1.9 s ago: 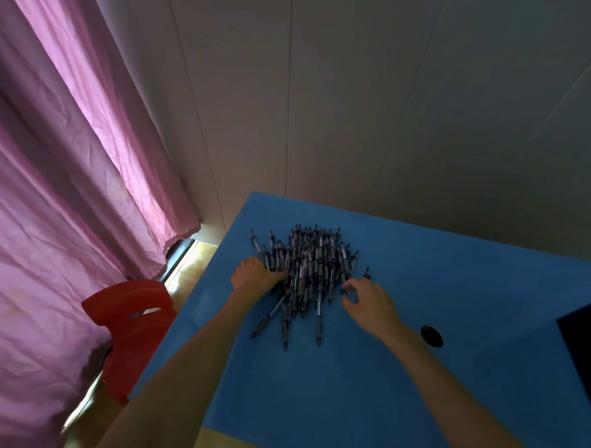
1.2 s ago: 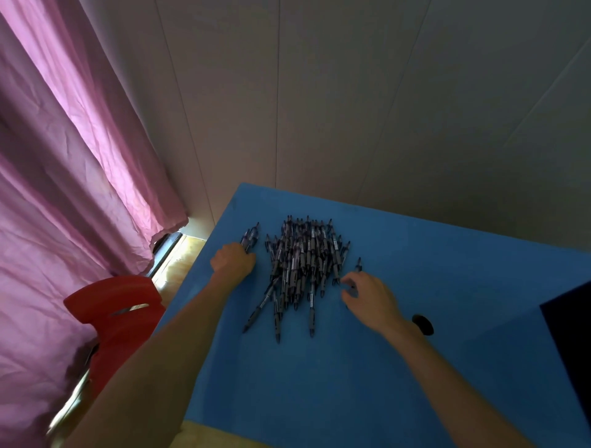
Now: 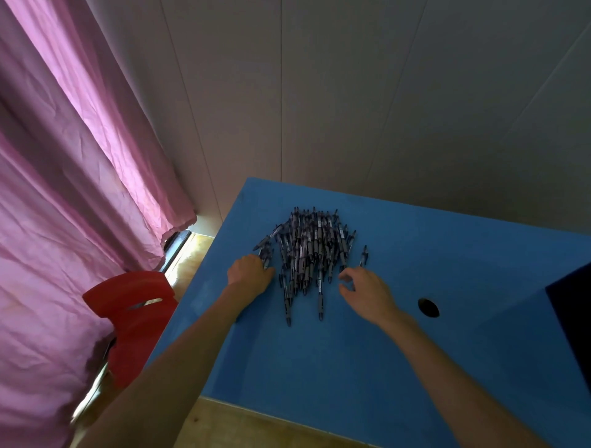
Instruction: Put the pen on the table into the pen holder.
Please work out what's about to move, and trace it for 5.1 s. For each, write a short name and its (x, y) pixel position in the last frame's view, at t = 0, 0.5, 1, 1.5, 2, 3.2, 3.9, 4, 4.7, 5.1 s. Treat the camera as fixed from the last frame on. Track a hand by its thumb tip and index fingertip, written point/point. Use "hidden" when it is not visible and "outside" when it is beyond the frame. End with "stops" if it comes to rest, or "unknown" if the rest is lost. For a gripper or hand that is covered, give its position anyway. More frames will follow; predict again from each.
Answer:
bunch of black pens: (264, 258) (270, 265) (258, 241) (240, 243) (251, 256) outside outside outside outside outside
left hand: (269, 266)/(255, 275) (275, 271)/(267, 281) (266, 253)/(259, 263) (253, 239)/(249, 244) (264, 259)/(246, 270) outside outside outside outside outside
right hand: (341, 282)/(340, 274) (341, 284)/(341, 276) (325, 272)/(323, 268) (296, 265)/(295, 262) (297, 273)/(296, 269) outside outside outside outside outside

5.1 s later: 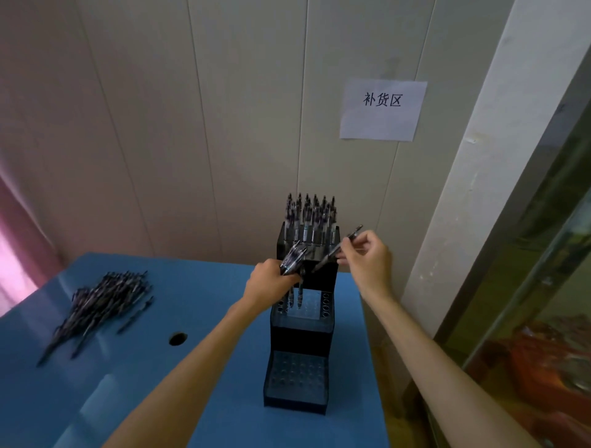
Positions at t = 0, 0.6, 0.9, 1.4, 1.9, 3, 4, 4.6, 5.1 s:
bunch of black pens: (293, 260) (281, 260) (279, 264) (290, 267) (296, 268) (282, 268) (299, 266) (285, 264) (285, 263)
black gel pen: (336, 249) (309, 281) (309, 291) hidden hidden hidden hidden hidden hidden
black gel pen: hidden hidden hidden hidden (308, 269) (317, 291) hidden hidden hidden
black gel pen: hidden hidden hidden hidden hidden hidden hidden (337, 270) (328, 286)
left hand: (295, 279)/(282, 284) (283, 278)/(268, 283) (281, 282)/(265, 285) (292, 282)/(282, 291) (301, 286)/(293, 292) (278, 291)/(265, 289) (307, 280)/(292, 290) (288, 281)/(273, 284) (286, 281)/(272, 284)
right hand: (346, 241)/(349, 247) (309, 269)/(312, 273) (310, 280)/(314, 290) (295, 273)/(297, 279) (312, 264)/(310, 266) (316, 275)/(321, 277) (305, 269)/(302, 267) (340, 259)/(342, 262) (327, 270)/(331, 270)

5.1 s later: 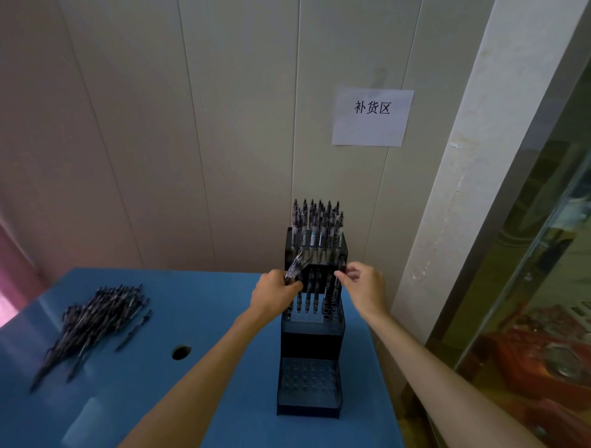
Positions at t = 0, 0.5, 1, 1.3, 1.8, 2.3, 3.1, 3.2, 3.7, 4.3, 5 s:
bunch of black pens: (295, 268) (296, 269) (294, 274) (282, 275) (266, 272) (269, 271) hidden hidden hidden hidden hidden
black gel pen: hidden hidden hidden (301, 270) (295, 283) (289, 290) hidden hidden hidden hidden hidden
black gel pen: hidden hidden hidden hidden hidden hidden (285, 273) (285, 274) (302, 274) (298, 291) (300, 293)
left hand: (296, 286)/(283, 290) (297, 289)/(283, 292) (300, 290)/(290, 298) (287, 293)/(273, 298) (269, 290)/(253, 293) (272, 289)/(258, 292) (289, 287)/(272, 297) (288, 289)/(273, 299) (270, 296)/(259, 301) (270, 285)/(268, 276) (270, 289)/(269, 284)
right hand: (336, 273)/(339, 272) (332, 288)/(342, 298) (301, 277)/(300, 275) (310, 262)/(307, 264) (298, 266)/(301, 269) (288, 272)/(293, 274) (280, 275)/(280, 272) (282, 275)/(281, 273) (312, 263)/(312, 262) (302, 276)/(303, 275) (299, 282)/(304, 286)

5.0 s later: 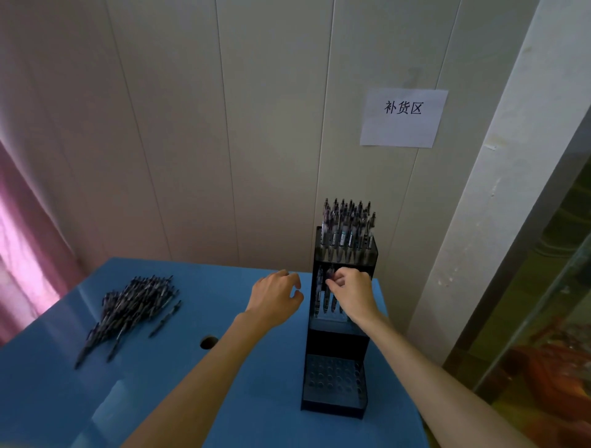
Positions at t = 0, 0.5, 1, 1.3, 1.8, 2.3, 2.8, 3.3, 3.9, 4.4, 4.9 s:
bunch of black pens: hidden hidden hidden hidden hidden (62, 332) (62, 332) (70, 329) (92, 315) (94, 315) (90, 311)
left hand: (299, 286)/(298, 281) (299, 287)/(298, 281) (253, 310)/(251, 297) (179, 344)/(175, 323) (38, 367)/(47, 341) (38, 336)/(46, 321) (70, 338)/(62, 341) (84, 343)/(73, 348) (115, 317)/(94, 319) (114, 320)/(95, 321) (108, 325)/(92, 323)
right hand: (328, 280)/(332, 285) (330, 297)/(332, 301) (275, 321)/(274, 308) (216, 343)/(217, 328) (102, 360)/(114, 342) (95, 336)/(106, 322) (109, 321)/(119, 313) (127, 329)/(134, 322) (138, 326)/(144, 321) (133, 327)/(138, 320) (134, 331)/(140, 325)

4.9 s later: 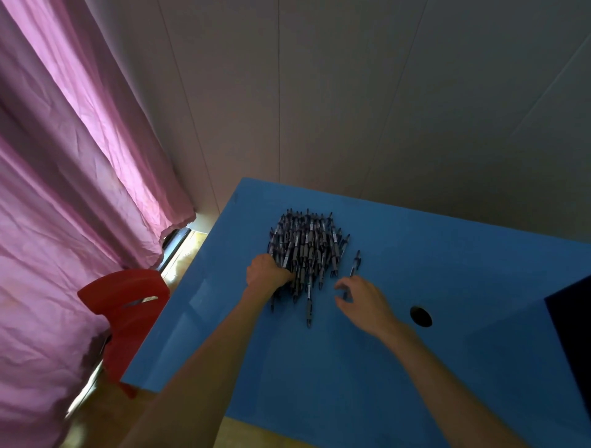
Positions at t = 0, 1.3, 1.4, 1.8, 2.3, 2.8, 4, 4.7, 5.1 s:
bunch of black pens: (279, 263) (263, 252) (262, 254) (252, 252) (249, 251) (269, 236) outside outside outside
left hand: (287, 276)/(274, 274) (279, 256)/(270, 259) (280, 259)/(272, 258) (266, 247)/(263, 249) (266, 251)/(256, 257) (277, 251)/(261, 250) outside outside outside
right hand: (336, 295)/(335, 285) (320, 278)/(318, 271) (315, 275)/(314, 268) (311, 281)/(309, 273) (313, 283)/(311, 277) (326, 281)/(323, 274) outside outside outside

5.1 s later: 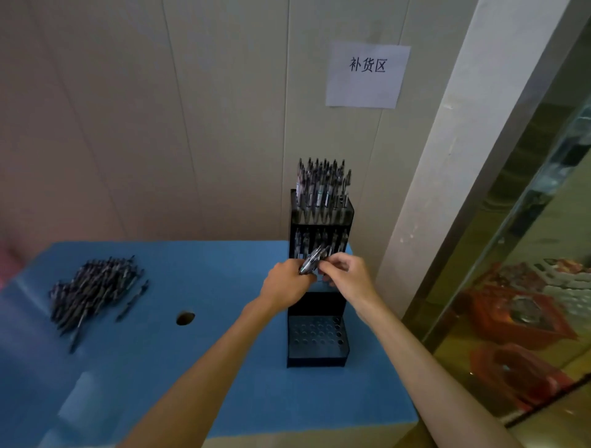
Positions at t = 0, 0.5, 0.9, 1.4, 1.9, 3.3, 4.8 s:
bunch of black pens: (313, 260) (312, 250) (301, 254) (288, 243) (293, 241) (303, 239) (297, 249)
black gel pen: hidden hidden (334, 241) (320, 248) (315, 252) hidden hidden
black gel pen: hidden hidden hidden hidden hidden (322, 239) (324, 257)
left hand: (313, 276)/(310, 278) (318, 261)/(313, 267) (313, 263)/(300, 271) (293, 256)/(282, 261) (297, 255)/(291, 259) (300, 259)/(296, 258) (290, 265)/(287, 267)
right hand: (320, 262)/(319, 268) (320, 247)/(322, 253) (344, 232)/(346, 236) (326, 230)/(327, 223) (315, 237)/(318, 240) (329, 233)/(323, 238) (322, 248)/(328, 253)

